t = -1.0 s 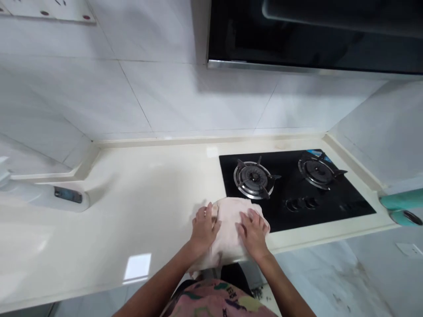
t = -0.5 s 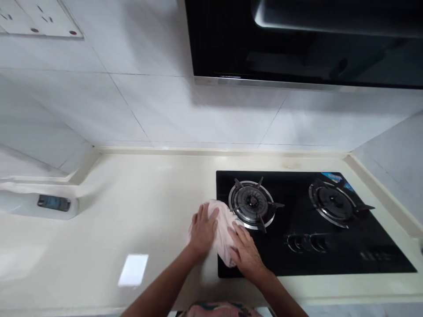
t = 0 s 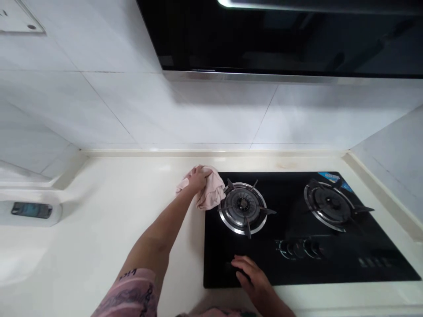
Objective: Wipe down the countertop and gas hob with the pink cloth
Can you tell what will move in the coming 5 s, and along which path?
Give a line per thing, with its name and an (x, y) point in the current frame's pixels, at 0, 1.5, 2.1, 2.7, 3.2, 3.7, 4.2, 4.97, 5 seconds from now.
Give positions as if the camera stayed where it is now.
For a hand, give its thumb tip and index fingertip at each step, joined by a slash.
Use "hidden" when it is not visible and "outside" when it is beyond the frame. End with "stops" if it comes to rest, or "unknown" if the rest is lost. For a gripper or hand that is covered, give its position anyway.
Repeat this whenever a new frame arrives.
pink cloth: (208, 188) (209, 256) (216, 255) (224, 279) (269, 271) (273, 251) (267, 275) (210, 291) (213, 291)
left hand: (205, 177)/(211, 173) (222, 272)/(224, 245) (233, 284)/(237, 259) (239, 291)/(241, 269) (200, 288)/(198, 269) (199, 282)/(195, 265) (198, 283)/(195, 267) (186, 281)/(186, 264) (187, 281)/(187, 265)
right hand: (238, 274)/(230, 265) (217, 278)/(217, 251) (226, 303)/(228, 262) (231, 295)/(228, 264) (275, 281)/(274, 256) (273, 240)/(270, 228) (253, 272)/(255, 257) (201, 299)/(198, 273) (202, 299)/(199, 274)

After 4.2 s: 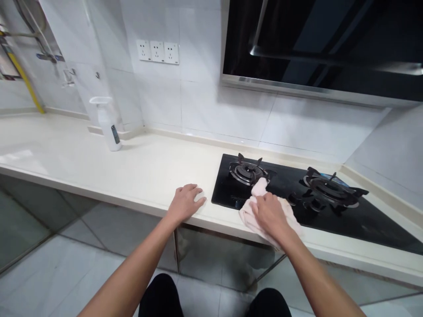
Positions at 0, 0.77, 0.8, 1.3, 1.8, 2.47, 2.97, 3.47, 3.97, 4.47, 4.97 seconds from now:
pink cloth: (266, 213) (212, 209) (214, 209) (312, 235) (298, 235) (289, 195) (286, 179) (276, 184) (270, 192) (226, 206) (337, 233)
left hand: (204, 197)/(203, 193) (197, 188)/(197, 188) (198, 188)/(197, 189) (200, 190)/(196, 190) (200, 191)/(196, 190) (198, 191)/(195, 191) (197, 190)/(193, 189) (197, 190)/(194, 190) (196, 189)/(196, 190) (195, 189)/(194, 191) (194, 187)/(191, 187)
right hand: (252, 202)/(256, 202) (205, 205)/(205, 192) (206, 205)/(206, 193) (311, 224)/(306, 215) (297, 220)/(294, 219) unknown

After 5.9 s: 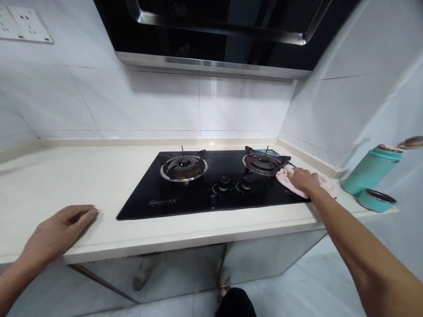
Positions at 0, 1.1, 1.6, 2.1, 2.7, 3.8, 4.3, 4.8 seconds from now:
pink cloth: (301, 182) (319, 194) (317, 199) (330, 214) (243, 225) (322, 221) (219, 237) (101, 265)
right hand: (288, 174)/(288, 174) (305, 180)/(307, 178) (303, 187)/(305, 185) (324, 207)/(322, 199) (224, 231)/(230, 213) (314, 225)/(311, 208) (205, 247)/(206, 226) (77, 267)/(82, 240)

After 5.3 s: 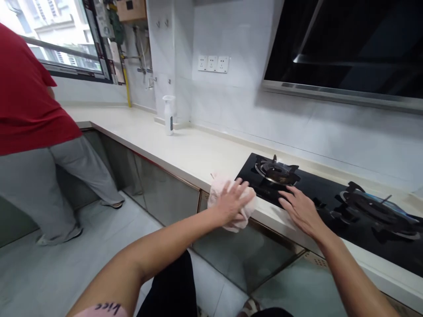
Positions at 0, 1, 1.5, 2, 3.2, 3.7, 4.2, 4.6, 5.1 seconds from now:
pink cloth: (230, 203) (172, 179) (222, 216) (175, 184) hidden hidden (276, 259) (294, 275) outside
left hand: (244, 220)/(252, 195) (184, 166)/(177, 163) (231, 208)/(220, 199) (184, 172)/(181, 174) unknown
right hand: (279, 201)/(275, 194) (281, 215)/(280, 203) unknown

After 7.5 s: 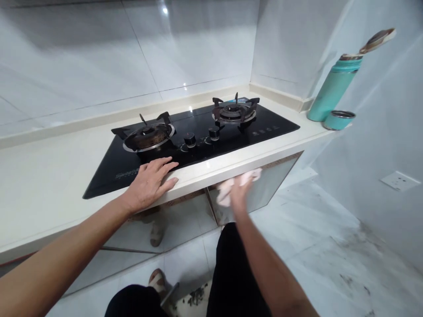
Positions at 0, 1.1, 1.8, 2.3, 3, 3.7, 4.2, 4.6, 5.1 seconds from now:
pink cloth: (235, 186) (168, 224) (176, 218) (156, 233) (204, 210) hidden hidden hidden (143, 246)
left hand: (176, 179)/(178, 165) (178, 180)/(181, 168) (127, 217)/(131, 191) (125, 217)/(124, 190) (118, 213)/(119, 188) (118, 214)/(118, 185) (122, 217)/(122, 189) (127, 217)/(126, 191) (130, 216)/(127, 191)
right hand: (224, 183)/(236, 178) (146, 232)/(142, 223) (169, 225)/(174, 207) (150, 243)/(147, 242) (203, 209)/(209, 203) unknown

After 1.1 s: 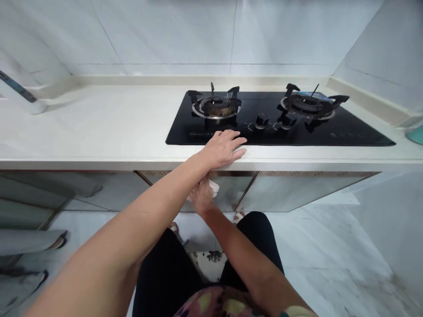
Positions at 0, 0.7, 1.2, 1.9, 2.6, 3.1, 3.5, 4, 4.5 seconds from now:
pink cloth: (210, 188) (220, 185) (196, 190) (242, 188) hidden hidden hidden (180, 197) (237, 199)
left hand: (245, 151)/(246, 142) (194, 166)/(198, 147) (193, 166)/(193, 144) (190, 160)/(189, 141) (187, 161)/(197, 137) (191, 165)/(193, 142) (195, 166)/(195, 145) (197, 167)/(196, 146) (198, 167)/(198, 147)
right hand: (192, 186)/(190, 178) (213, 188)/(219, 175) (190, 196)/(188, 194) (244, 187)/(247, 184) unknown

